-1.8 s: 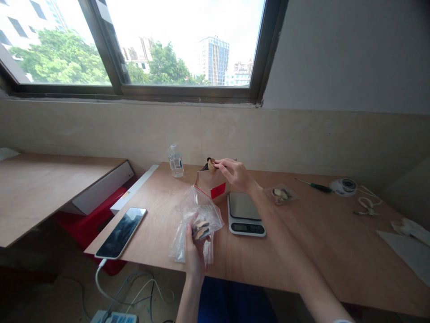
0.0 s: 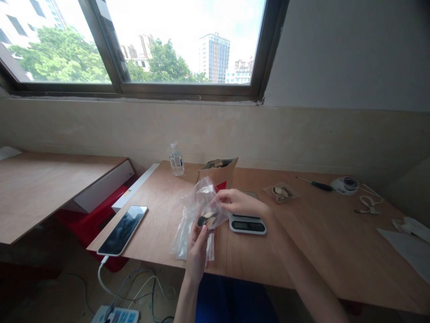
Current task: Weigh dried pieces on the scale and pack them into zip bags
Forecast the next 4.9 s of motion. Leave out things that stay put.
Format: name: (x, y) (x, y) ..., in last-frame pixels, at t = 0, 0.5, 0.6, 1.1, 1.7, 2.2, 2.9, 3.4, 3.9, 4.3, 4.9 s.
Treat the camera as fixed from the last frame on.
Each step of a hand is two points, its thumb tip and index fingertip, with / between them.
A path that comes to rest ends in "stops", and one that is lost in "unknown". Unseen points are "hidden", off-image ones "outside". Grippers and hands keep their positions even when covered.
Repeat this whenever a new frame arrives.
clear zip bag: (207, 206) (208, 211) (209, 211) (203, 214) (195, 211) (197, 211) (212, 218) (210, 230) (198, 229) stops
clear zip bag: (281, 192) (281, 192) (281, 192) (281, 192) (281, 192) (281, 192) (281, 192) (281, 192) (282, 190) (280, 192) (257, 242)
bunch of dried slices: (208, 220) (206, 217) (207, 218) (215, 209) (223, 157) (222, 163) (217, 165) hidden hidden hidden hidden
left hand: (204, 226)/(200, 209) (200, 223)/(207, 217) (200, 223)/(206, 216) (193, 223)/(199, 216) (183, 222)/(189, 216) (183, 222)/(190, 217) (201, 226)/(203, 216) (201, 223)/(204, 228) (186, 219)/(187, 223) (206, 223)/(205, 210) (240, 229)/(242, 234)
right hand: (216, 205)/(211, 206) (208, 228)/(200, 215) (209, 227)/(201, 214) (216, 209)/(212, 209) (228, 157)/(224, 154) (231, 162)/(225, 160) (223, 192)/(224, 195) (214, 212)/(215, 212) (270, 197)/(273, 191) (287, 197)/(285, 192) (260, 210)/(258, 203)

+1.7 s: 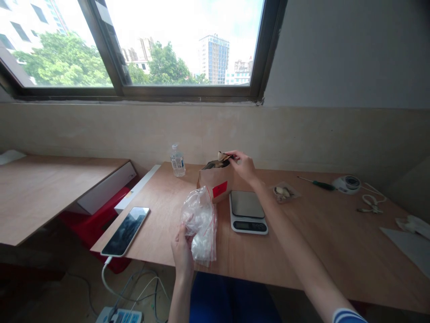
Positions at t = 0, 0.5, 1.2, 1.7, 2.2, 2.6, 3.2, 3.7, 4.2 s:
clear zip bag: (197, 212) (198, 212) (214, 218) (212, 231) (200, 229) (199, 231) (200, 232) hidden hidden
clear zip bag: (283, 192) (283, 192) (283, 192) (283, 192) (283, 190) (281, 192) (261, 242) (247, 227) (245, 230)
bunch of dried slices: (224, 158) (223, 164) (218, 165) hidden hidden hidden hidden hidden hidden
left hand: (185, 223)/(191, 217) (185, 223)/(192, 218) (203, 227)/(204, 217) (203, 223)/(206, 228) (188, 220)/(189, 224) (207, 223)/(206, 210) (241, 229)/(243, 234) (244, 227)/(242, 233) (243, 229)/(239, 237)
right hand: (229, 157)/(224, 154) (232, 162)/(226, 161) (224, 192)/(225, 195) (216, 213)/(216, 212) (271, 197)/(274, 191) (288, 197)/(286, 192) (261, 210)/(259, 203) (247, 236)/(247, 239) (249, 235)/(245, 239)

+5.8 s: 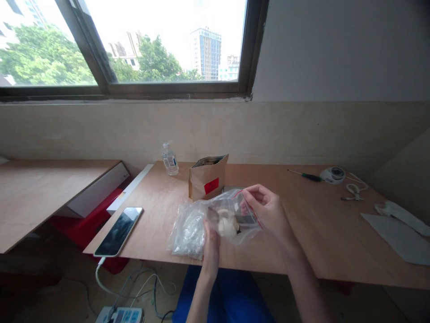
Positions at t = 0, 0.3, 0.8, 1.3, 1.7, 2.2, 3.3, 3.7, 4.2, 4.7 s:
clear zip bag: (232, 217) (220, 213) (214, 218) (211, 213) (210, 213) (208, 212) (199, 212) (201, 211) (203, 209) (203, 207)
bunch of dried slices: hidden hidden (212, 212) (218, 196) (214, 197) (214, 202) (217, 161) (220, 162) (223, 160) (219, 161)
left hand: (210, 222)/(215, 210) (205, 220)/(206, 211) (209, 219)/(215, 216) (198, 217)/(207, 209) (214, 221)/(210, 210) (210, 220)/(206, 210) (195, 220)/(193, 209) (196, 223)/(194, 207) (198, 222)/(195, 207) (200, 220)/(197, 207)
right hand: (242, 194)/(240, 198) (229, 202)/(225, 201) (209, 221)/(204, 209) (213, 202)/(212, 194) (212, 199)/(210, 191) (212, 204)/(211, 198) (214, 161)/(212, 162) (219, 160)/(215, 163) (219, 158)/(222, 157) (221, 160)/(219, 164)

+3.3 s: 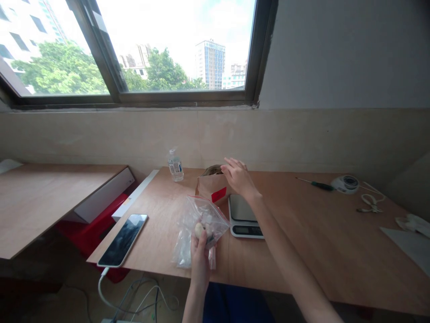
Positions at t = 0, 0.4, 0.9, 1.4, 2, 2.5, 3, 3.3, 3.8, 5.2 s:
clear zip bag: (206, 222) (209, 220) (210, 218) (210, 217) (210, 220) (213, 217) (212, 220) (213, 222) (192, 224) (191, 221)
bunch of dried slices: (203, 231) (204, 229) (205, 228) (206, 226) (213, 224) (213, 222) (216, 223) (221, 224) (230, 169) (219, 165)
left hand: (203, 230)/(200, 218) (203, 234)/(201, 216) (205, 232)/(202, 216) (207, 230)/(204, 216) (211, 232)/(207, 219) (207, 230)/(205, 219) (204, 230)/(201, 223) (204, 231)/(202, 227) (185, 232)/(182, 231) (186, 233)/(183, 231)
right hand: (222, 168)/(219, 169) (227, 168)/(223, 170) (227, 165)/(230, 165) (230, 168)/(228, 172) (216, 228)/(211, 221) (214, 216)/(211, 217) (213, 218)/(213, 221) (210, 226)/(212, 227) (227, 167)/(228, 168) (217, 168)/(217, 164)

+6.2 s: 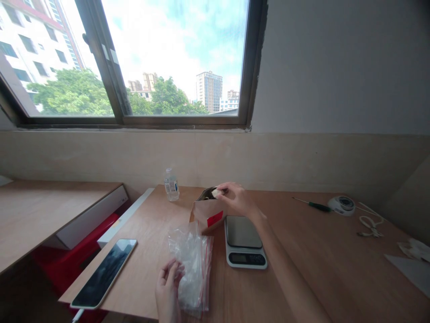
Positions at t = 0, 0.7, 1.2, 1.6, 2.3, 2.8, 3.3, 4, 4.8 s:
clear zip bag: (184, 249) (186, 248) (185, 251) (195, 255) (204, 268) (187, 262) (191, 271) (195, 269) (195, 269)
left hand: (178, 263)/(174, 260) (178, 264)/(176, 260) (180, 262)/(177, 260) (190, 264)/(184, 258) (191, 264)/(193, 262) (180, 256)/(172, 247) (203, 273)/(205, 253) (203, 272)/(207, 253) (200, 271)/(205, 253)
right hand: (218, 195)/(217, 190) (216, 191)/(212, 187) (221, 193)/(215, 188) (206, 235)/(211, 222) (215, 231)/(218, 235) (234, 208)/(231, 206) (219, 206)/(212, 190) (211, 223)/(206, 215) (262, 261)/(255, 256)

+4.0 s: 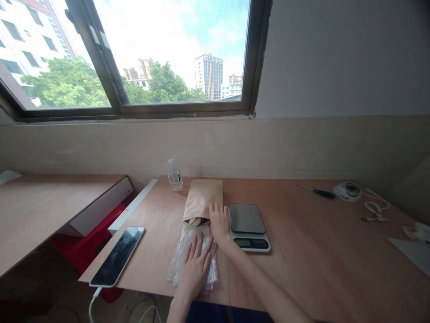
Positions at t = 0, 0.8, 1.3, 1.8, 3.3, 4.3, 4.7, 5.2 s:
round pale dried piece: hidden (201, 216) (201, 216) (201, 216) (234, 210) (231, 189) (230, 190) (241, 203)
left hand: (208, 255)/(212, 238) (206, 254)/(210, 238) (204, 256)/(207, 240) (201, 234)/(201, 228) (237, 217)/(230, 208) (201, 216)/(192, 214) (206, 213)/(194, 214) (210, 213)/(196, 213)
right hand: (215, 211)/(210, 203) (265, 245)/(258, 240) (261, 243)/(255, 242) unknown

